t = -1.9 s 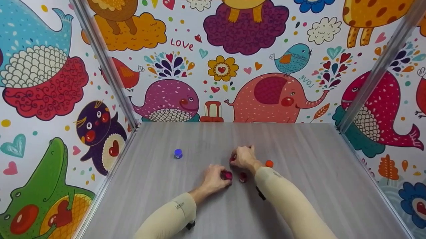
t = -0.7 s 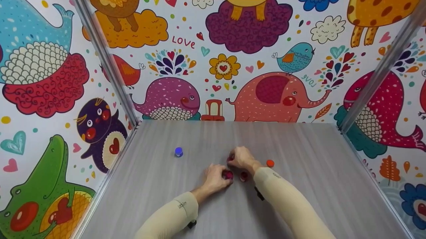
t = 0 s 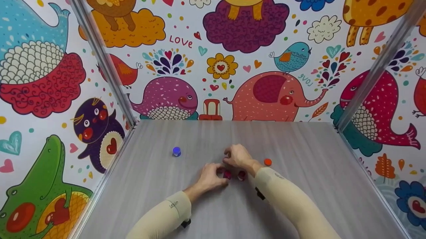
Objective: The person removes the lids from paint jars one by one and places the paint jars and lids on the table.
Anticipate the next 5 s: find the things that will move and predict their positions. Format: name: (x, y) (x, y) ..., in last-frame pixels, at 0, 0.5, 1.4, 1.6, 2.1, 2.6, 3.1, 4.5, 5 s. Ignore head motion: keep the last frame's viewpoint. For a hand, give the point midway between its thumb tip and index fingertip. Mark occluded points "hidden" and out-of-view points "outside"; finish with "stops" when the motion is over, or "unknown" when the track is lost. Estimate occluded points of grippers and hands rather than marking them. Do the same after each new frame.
left hand: (228, 178) (220, 171) (204, 166) (201, 165) (194, 164) (185, 162) (177, 161) (175, 157) (176, 156)
right hand: (224, 160) (220, 159) (212, 156) (210, 156) (207, 155) (205, 155) (203, 156) (199, 159) (198, 160)

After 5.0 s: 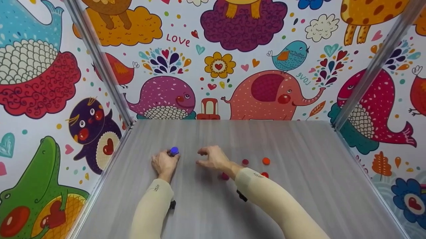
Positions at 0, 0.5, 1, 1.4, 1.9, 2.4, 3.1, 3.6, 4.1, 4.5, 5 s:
blue paint jar: (173, 153) (173, 153) (172, 153) (177, 151) (184, 147) (192, 149) (204, 153) (212, 160) (221, 167) (224, 171) (232, 172)
blue jar lid: (174, 150) (174, 150) (174, 150) (179, 148) (186, 144) (193, 146) (206, 150) (213, 156) (222, 164) (226, 168) (234, 169)
left hand: (174, 156) (175, 156) (175, 156) (180, 154) (187, 151) (196, 152) (208, 155) (215, 162) (224, 171) (227, 173) (236, 174)
right hand: (196, 160) (197, 160) (196, 159) (196, 157) (197, 155) (203, 148) (208, 150) (211, 159) (219, 167) (222, 171) (231, 172)

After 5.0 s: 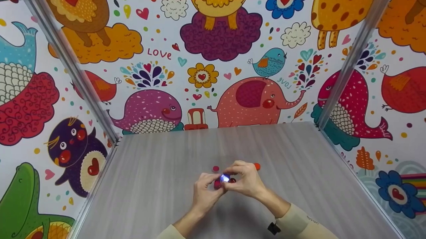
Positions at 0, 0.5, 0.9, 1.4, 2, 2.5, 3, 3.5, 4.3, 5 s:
blue paint jar: (223, 181) (226, 181) (228, 180) (230, 181) stops
blue jar lid: (225, 178) (228, 177) (230, 177) (232, 177) stops
left hand: (227, 183) (230, 183) (232, 183) (235, 182) stops
right hand: (222, 181) (226, 181) (227, 181) (228, 181) (229, 184) (229, 185) (231, 181) (231, 183) (231, 186) (231, 181)

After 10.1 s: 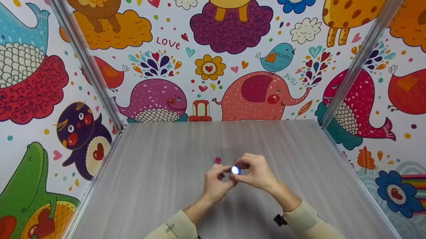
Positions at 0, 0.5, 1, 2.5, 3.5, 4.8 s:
blue paint jar: (234, 174) (232, 175) (230, 173) (206, 168) (204, 169) (206, 174)
blue jar lid: (236, 171) (235, 170) (235, 167) (228, 160) (214, 156) (208, 158)
left hand: (237, 177) (237, 178) (234, 177) (209, 171) (206, 173) (208, 178)
right hand: (232, 175) (231, 174) (232, 171) (225, 165) (212, 160) (207, 162)

